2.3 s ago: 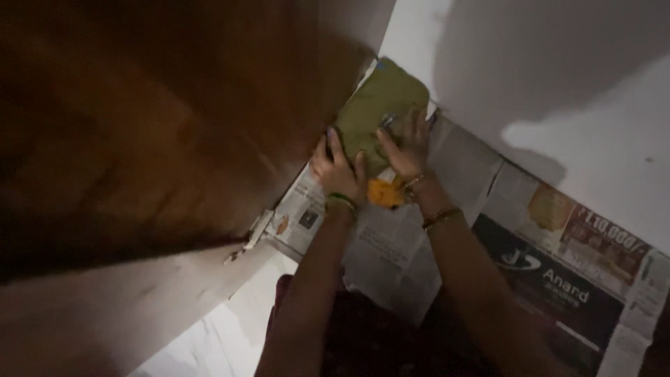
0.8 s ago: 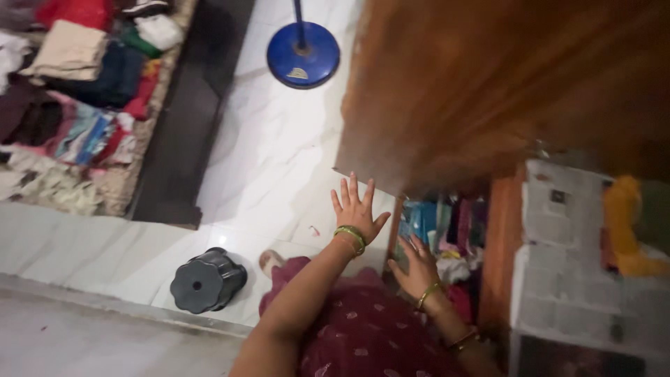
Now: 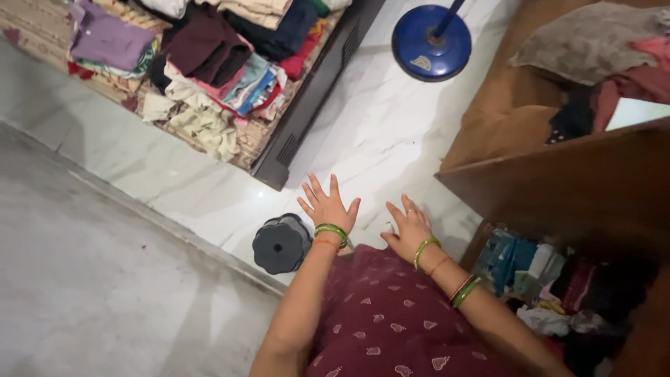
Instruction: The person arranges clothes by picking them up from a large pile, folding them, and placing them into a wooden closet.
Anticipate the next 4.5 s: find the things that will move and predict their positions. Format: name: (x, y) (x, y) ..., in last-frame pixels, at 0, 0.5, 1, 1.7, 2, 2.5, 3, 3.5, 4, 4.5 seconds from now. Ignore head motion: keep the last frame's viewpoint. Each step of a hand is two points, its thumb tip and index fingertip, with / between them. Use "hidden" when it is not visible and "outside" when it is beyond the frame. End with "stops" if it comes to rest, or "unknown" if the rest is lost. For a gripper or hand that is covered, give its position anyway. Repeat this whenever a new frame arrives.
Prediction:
maroon folded garment: (206, 46) (206, 46) (206, 46) (206, 46) (206, 46) (206, 46) (206, 43) (182, 20) (210, 36) (212, 40)
pink folded garment: (209, 89) (209, 89) (209, 89) (209, 89) (209, 89) (209, 89) (209, 89) (201, 48) (202, 71) (193, 69)
left hand: (359, 202)/(331, 175) (339, 160)/(308, 140) (369, 90)/(339, 69) (293, 94)/(254, 93) (232, 99)/(205, 103) (220, 99)/(210, 100) (219, 98)/(227, 99) (229, 102)/(222, 102) (228, 80)/(231, 88) (235, 88)/(231, 92)
right hand: (383, 235)/(388, 202) (366, 179)/(365, 149) (389, 115)/(388, 91) (321, 83)/(310, 62) (233, 52)/(223, 33) (202, 53)/(190, 44) (230, 83)/(197, 52) (200, 22)/(185, 19) (233, 57)/(199, 42) (240, 65)/(199, 50)

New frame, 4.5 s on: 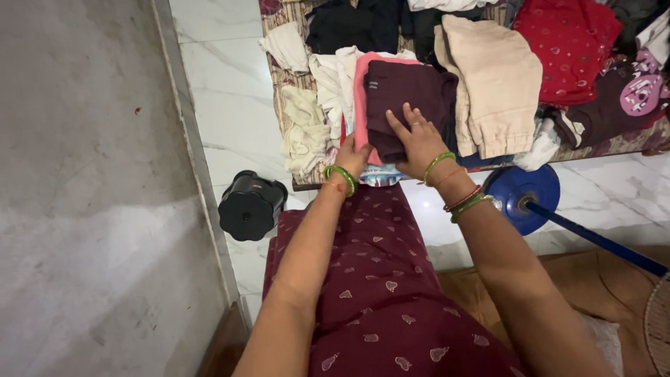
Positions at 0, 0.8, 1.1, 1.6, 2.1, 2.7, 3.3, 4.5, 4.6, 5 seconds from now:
maroon folded garment: (408, 108) (399, 97) (389, 109) (402, 76) (389, 115) (400, 101) (402, 108) (406, 115) stops
pink folded garment: (361, 105) (359, 136) (365, 64) (381, 113) (369, 65) (364, 132) (366, 132) (386, 66) stops
cream and teal folded T-shirt stack: (379, 171) (379, 171) (379, 171) (379, 171) (368, 148) (353, 117) (355, 117) (358, 116) (358, 115) (370, 64)
left hand: (370, 144)/(362, 131) (363, 153)/(359, 140) (362, 157)/(361, 146) (334, 152)/(338, 148) (356, 172)/(348, 165) (350, 172)/(353, 166) (365, 168)/(369, 169) (370, 181)/(358, 164) (366, 178)/(350, 160) (372, 150)/(354, 130)
right hand: (399, 165)/(387, 111) (406, 150)/(386, 115) (383, 172)/(374, 132) (403, 133)/(400, 85) (375, 180)/(366, 139) (392, 160)/(383, 118) (392, 167)/(388, 122) (393, 136)/(419, 99) (391, 136)/(416, 100) (399, 144)/(394, 126)

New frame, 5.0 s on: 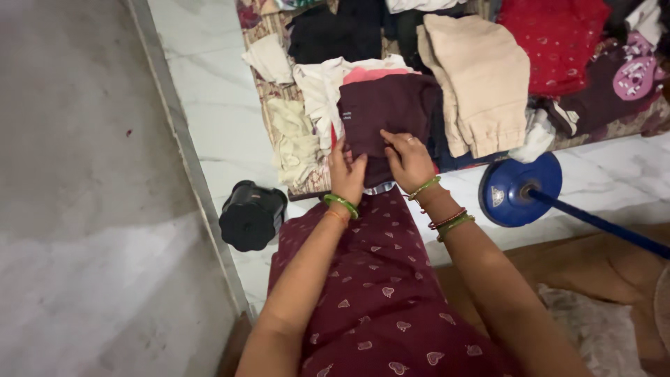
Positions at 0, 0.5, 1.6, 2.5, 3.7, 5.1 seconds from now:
beige folded pants: (477, 84) (477, 84) (470, 75) (543, 93) (484, 188) (393, 134)
left hand: (362, 157)/(343, 136) (370, 149)/(344, 114) (450, 156)/(423, 142) (458, 134)/(476, 101) (453, 168)/(476, 143) (368, 142)/(330, 113)
right hand: (389, 149)/(382, 132) (431, 163)/(430, 137) (469, 154)/(471, 120) (641, 190)/(626, 155) (533, 157)/(524, 123) (392, 130)/(388, 46)

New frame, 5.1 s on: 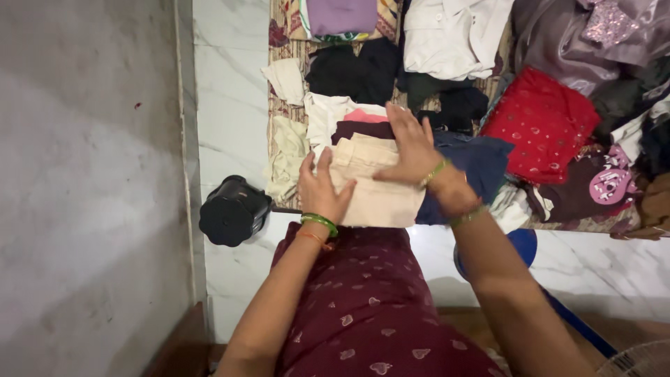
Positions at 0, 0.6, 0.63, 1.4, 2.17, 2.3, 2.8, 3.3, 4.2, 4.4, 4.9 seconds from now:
maroon folded garment: (361, 131) (355, 141) (354, 143) (362, 153) (424, 177) (484, 220) (568, 159) (573, 105) (554, 91) stops
pink folded garment: (363, 116) (354, 123) (354, 126) (364, 130) (434, 136) (510, 172) (555, 131) (574, 88) (582, 78) hidden hidden
beige folded pants: (377, 183) (373, 189) (372, 191) (377, 200) (427, 230) (469, 283) (545, 218) (563, 156) (588, 128) (582, 135) (582, 135)
cream and teal folded T-shirt stack: (345, 109) (345, 109) (345, 109) (345, 109) (345, 109) (345, 109) (345, 109) (345, 109) (345, 109) (345, 109) (368, 151)
left hand: (353, 184)/(325, 149) (356, 186)/(325, 150) (356, 190)/(324, 150) (359, 198)/(349, 157) (411, 237)/(408, 166) (452, 270)/(463, 181) (548, 200)/(533, 169) (560, 142)/(539, 124) (559, 165)/(538, 128) (452, 187)/(426, 170) (334, 215)/(331, 207)
right hand: (377, 179)/(392, 105) (371, 176)/(372, 123) (371, 179)/(373, 126) (382, 184)/(380, 128) (517, 179)/(477, 155) (539, 178)/(494, 157) (621, 212)/(569, 189) (602, 154)/(597, 139) (584, 140)/(621, 114) (518, 172)/(537, 137) (352, 217)/(346, 183)

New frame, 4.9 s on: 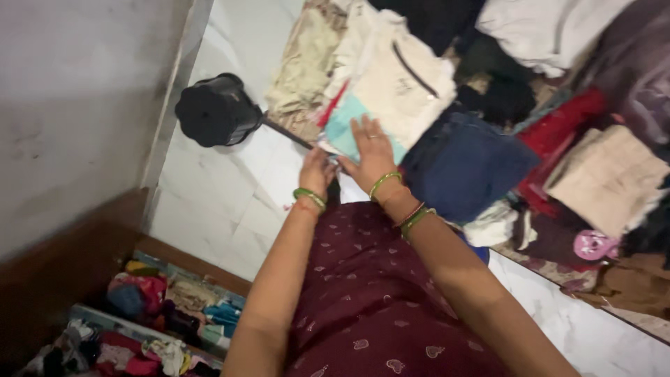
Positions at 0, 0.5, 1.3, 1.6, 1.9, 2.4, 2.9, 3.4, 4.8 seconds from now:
cream and teal folded T-shirt stack: (389, 99) (397, 93) (438, 79) (406, 113) (365, 203) (301, 258) outside outside outside
left hand: (322, 154)/(322, 146) (342, 152)/(340, 149) (347, 152)/(349, 143) (336, 147)/(373, 120) (298, 190)/(336, 137) (227, 277)/(250, 220) outside outside outside
right hand: (343, 159)/(353, 119) (379, 139)/(381, 124) (465, 94)/(463, 71) (442, 189)/(435, 154) (382, 313)/(357, 281) (363, 235)/(281, 218) outside/(42, 343) outside outside

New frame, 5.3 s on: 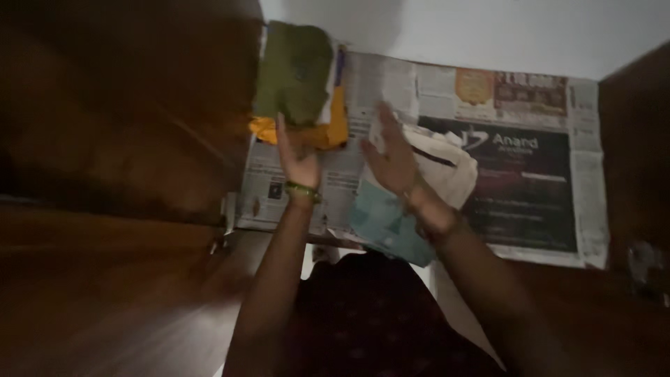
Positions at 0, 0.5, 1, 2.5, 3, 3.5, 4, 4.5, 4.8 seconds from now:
olive green folded shirt: (294, 73) (294, 78) (291, 78) (448, 166) (454, 159) (408, 199) (408, 191) (405, 185) (408, 181)
left hand: (313, 153)/(290, 112) (303, 151)/(291, 131) (306, 156)/(303, 128) (304, 150)/(353, 123) (418, 215)/(363, 168) (419, 238)/(354, 223) (399, 252)/(348, 256) (409, 228)/(364, 241) (407, 223)/(380, 216)
right hand: (366, 143)/(382, 108) (301, 94)/(317, 84) (300, 80)/(296, 93) (508, 159)/(453, 114) (467, 123)/(449, 63) (387, 147)/(378, 127) (417, 139)/(428, 107) (418, 162)/(409, 138) (425, 158)/(416, 140)

